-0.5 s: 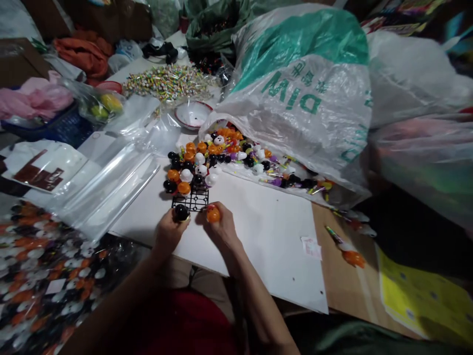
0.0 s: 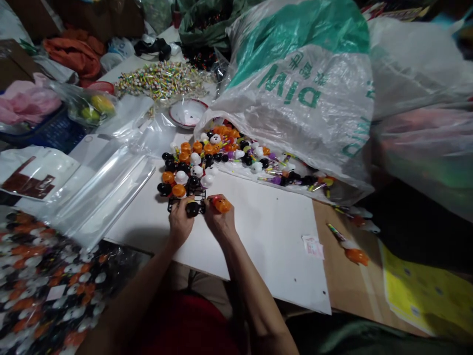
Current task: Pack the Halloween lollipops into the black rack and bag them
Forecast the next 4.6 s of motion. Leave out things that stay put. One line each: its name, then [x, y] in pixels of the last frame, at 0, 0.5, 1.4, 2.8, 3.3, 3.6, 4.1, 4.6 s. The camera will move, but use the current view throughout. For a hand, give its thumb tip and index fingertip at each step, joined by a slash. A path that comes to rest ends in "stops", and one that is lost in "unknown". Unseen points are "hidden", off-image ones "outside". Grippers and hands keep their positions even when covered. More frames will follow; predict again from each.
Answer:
black plastic rack: [188, 191] [188, 191] [190, 188] [185, 189] [185, 189] [185, 189] [187, 199] [182, 205]
black lollipop: [192, 209] [193, 197] [189, 194] stops
orange lollipop: [221, 205] [207, 197] [202, 193] stops
black lollipop: hidden hidden hidden [166, 228] [162, 199] [162, 201] [172, 220] [161, 225]
white ghost lollipop: hidden hidden hidden [217, 223] [170, 206] [179, 204] [183, 221] [173, 238]
left hand: [188, 207]/[192, 198] [188, 203]/[188, 205] [187, 209]/[187, 203] [163, 234]/[166, 233] [169, 203]/[167, 204] [170, 206]/[168, 206] [170, 224]/[174, 222] [168, 223]/[168, 222]
right hand: [204, 200]/[205, 200] [204, 200]/[202, 198] [225, 150]/[227, 142] [205, 218]/[208, 216] [180, 210]/[180, 209] [179, 211]/[178, 209] [188, 228]/[183, 224] [198, 219]/[193, 219]

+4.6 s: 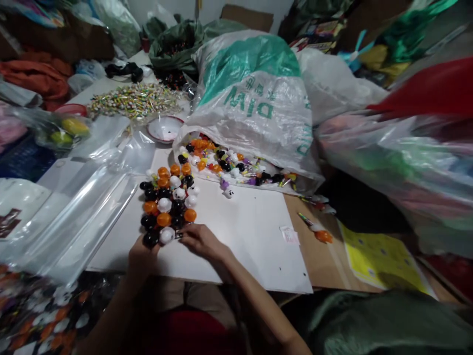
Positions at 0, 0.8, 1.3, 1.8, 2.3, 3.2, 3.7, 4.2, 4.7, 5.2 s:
black plastic rack: [170, 215] [172, 214] [170, 205] [174, 199] [170, 202] [185, 228] [189, 211] [191, 211] [195, 217] [195, 217]
black lollipop: [151, 239] hidden hidden [172, 231] stops
white ghost lollipop: hidden [201, 236] [174, 228] hidden hidden [198, 237] stops
black lollipop: hidden hidden hidden hidden [209, 225] [206, 255] [201, 241] [207, 236] [206, 237] [219, 242]
clear plastic bag: hidden hidden hidden hidden hidden hidden hidden [80, 202] [82, 194] [1, 132]
left hand: [157, 235]/[157, 235] [178, 228]/[178, 214] [181, 224]/[176, 208] [186, 225]/[182, 206] [193, 212]/[197, 206] [162, 200]/[161, 189] [168, 181]/[173, 175] [102, 197]/[108, 195] [72, 171]/[73, 178] outside
right hand: [187, 226]/[182, 227] [181, 241]/[182, 238] [179, 236]/[173, 230] [232, 156]/[232, 158] [189, 230]/[190, 229] [202, 253]/[202, 249] [203, 243]/[202, 233] [214, 235]/[215, 231] [200, 245]/[205, 233] unknown

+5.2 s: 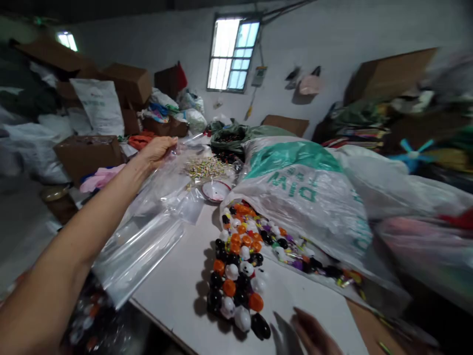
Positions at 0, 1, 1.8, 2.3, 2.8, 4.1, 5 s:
black plastic rack: [236, 286] [236, 286] [236, 286] [236, 286] [236, 286] [236, 286] [247, 345]
clear plastic bag: [159, 187] [350, 253] [389, 337] outside [303, 255] [257, 190] [232, 261]
left hand: [179, 140]/[178, 146] [380, 187]/[356, 194] [351, 246]/[330, 231] [305, 255]/[310, 264] [264, 211]/[266, 214] [228, 201]/[225, 202] [218, 287]/[216, 285]

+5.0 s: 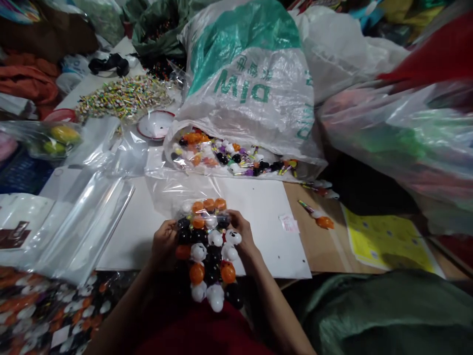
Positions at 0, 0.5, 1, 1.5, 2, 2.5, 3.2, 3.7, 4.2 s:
black plastic rack: [208, 252] [201, 262] [197, 276] [198, 263] [197, 271] [198, 263] [175, 194] [168, 201] [168, 201]
clear plastic bag: [188, 197] [186, 198] [193, 211] [194, 212] [194, 223] [188, 246] [167, 201] [172, 213] [174, 217]
left hand: [179, 225]/[179, 222] [186, 223]/[181, 220] [176, 241]/[174, 238] [167, 237]/[165, 229] [156, 271]/[161, 271] [156, 290]/[157, 294] [88, 164]/[92, 150] unknown
right hand: [226, 222]/[223, 213] [217, 226]/[212, 217] [224, 244]/[223, 247] [230, 241]/[232, 240] [227, 278]/[229, 282] [225, 306]/[233, 306] [220, 177]/[226, 179] [278, 229]/[274, 225] [296, 232]/[293, 230]

